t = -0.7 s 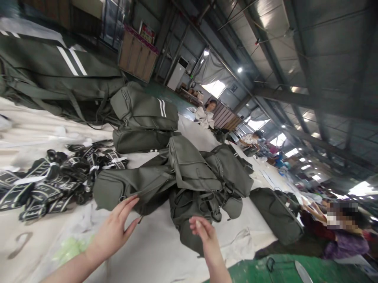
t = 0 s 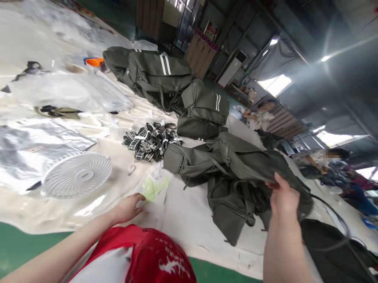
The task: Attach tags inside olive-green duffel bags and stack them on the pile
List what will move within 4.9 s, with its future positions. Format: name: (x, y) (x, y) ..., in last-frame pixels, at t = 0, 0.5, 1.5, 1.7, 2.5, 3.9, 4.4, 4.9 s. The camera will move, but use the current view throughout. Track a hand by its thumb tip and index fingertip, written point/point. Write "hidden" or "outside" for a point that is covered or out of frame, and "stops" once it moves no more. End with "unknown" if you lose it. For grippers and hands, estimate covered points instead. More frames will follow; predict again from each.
olive-green duffel bag: (260, 169) (212, 251) (196, 230) (190, 232) (199, 240) (178, 211) (175, 207) (190, 228)
left hand: (144, 207)/(147, 202) (165, 175)/(169, 172) unknown
right hand: (277, 174)/(280, 179) (242, 223)/(230, 244) (226, 225)/(224, 218) (211, 230)/(211, 221) (237, 253)/(232, 247) unknown

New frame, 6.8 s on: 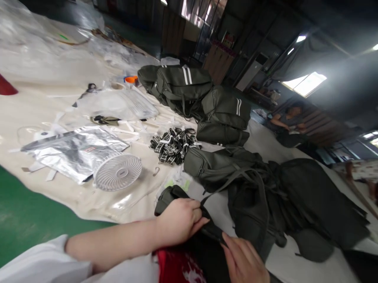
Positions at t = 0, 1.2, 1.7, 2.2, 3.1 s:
olive-green duffel bag: (204, 236) (184, 213) (196, 224) (211, 238) (218, 242)
left hand: (207, 220)/(195, 224) (204, 233)/(193, 230) unknown

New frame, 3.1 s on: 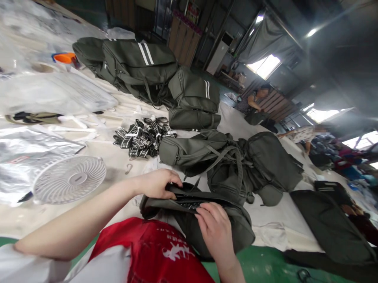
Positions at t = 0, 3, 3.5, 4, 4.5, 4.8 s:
olive-green duffel bag: (195, 216) hidden (179, 214) (190, 218) (187, 221) (182, 228)
left hand: (176, 198)/(184, 191) (121, 185)/(142, 190) (137, 180)/(145, 178) (184, 185)/(176, 182) (170, 192)/(169, 196) (164, 205)/(162, 209)

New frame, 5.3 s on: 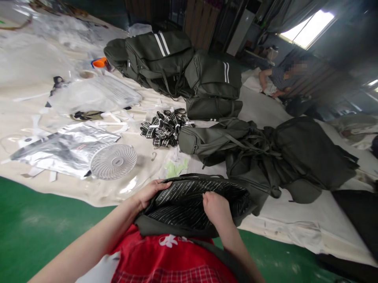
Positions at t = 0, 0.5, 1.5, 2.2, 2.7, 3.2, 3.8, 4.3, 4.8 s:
olive-green duffel bag: (198, 206) (196, 205) (199, 199) (197, 200) (196, 198) (197, 200) (195, 203) (189, 207) (190, 211)
small pale tag: hidden hidden (167, 165) (175, 160) hidden hidden hidden hidden hidden
left hand: (173, 185)/(174, 186) (169, 183)/(171, 186) (168, 167)/(166, 166) (176, 163)/(173, 165) (179, 185)/(179, 176) (173, 182)/(174, 180) (174, 183)/(174, 182) (174, 197)/(175, 195) (174, 210)/(174, 206)
right hand: (205, 195)/(205, 202) (199, 198)/(194, 195) (194, 198)/(194, 203) (195, 191)/(193, 189) (201, 187)/(198, 188) (200, 193)/(198, 193) (208, 194)/(208, 201) (211, 193)/(212, 193) (215, 204)/(212, 204)

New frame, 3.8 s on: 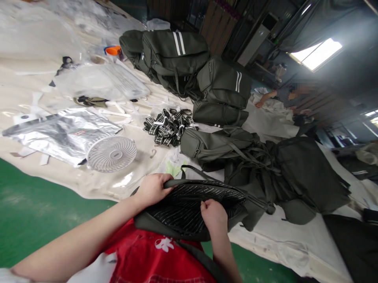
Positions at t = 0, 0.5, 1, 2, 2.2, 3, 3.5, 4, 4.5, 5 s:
olive-green duffel bag: (190, 210) (184, 214) (185, 219) (181, 209) (180, 209) (185, 191) (187, 186) (189, 185) (186, 190) (182, 192)
small pale tag: hidden hidden hidden hidden hidden hidden (184, 167) (181, 169) (183, 169) (181, 176)
left hand: (172, 186)/(172, 185) (170, 202)/(172, 200) (169, 216)/(169, 211) (168, 193)/(168, 199) (169, 190)/(168, 195) (151, 160)/(150, 163) (175, 172)/(172, 175) (172, 172)/(172, 177) (171, 175)/(172, 177) (170, 181)/(170, 183)
right hand: (204, 202)/(203, 209) (208, 202)/(208, 202) (210, 214)/(207, 214) (169, 205)/(171, 215) (175, 191)/(172, 194) (186, 177)/(182, 169) (196, 166)/(192, 162) (195, 167)/(191, 165) (196, 168)/(197, 168) (209, 160)/(206, 164)

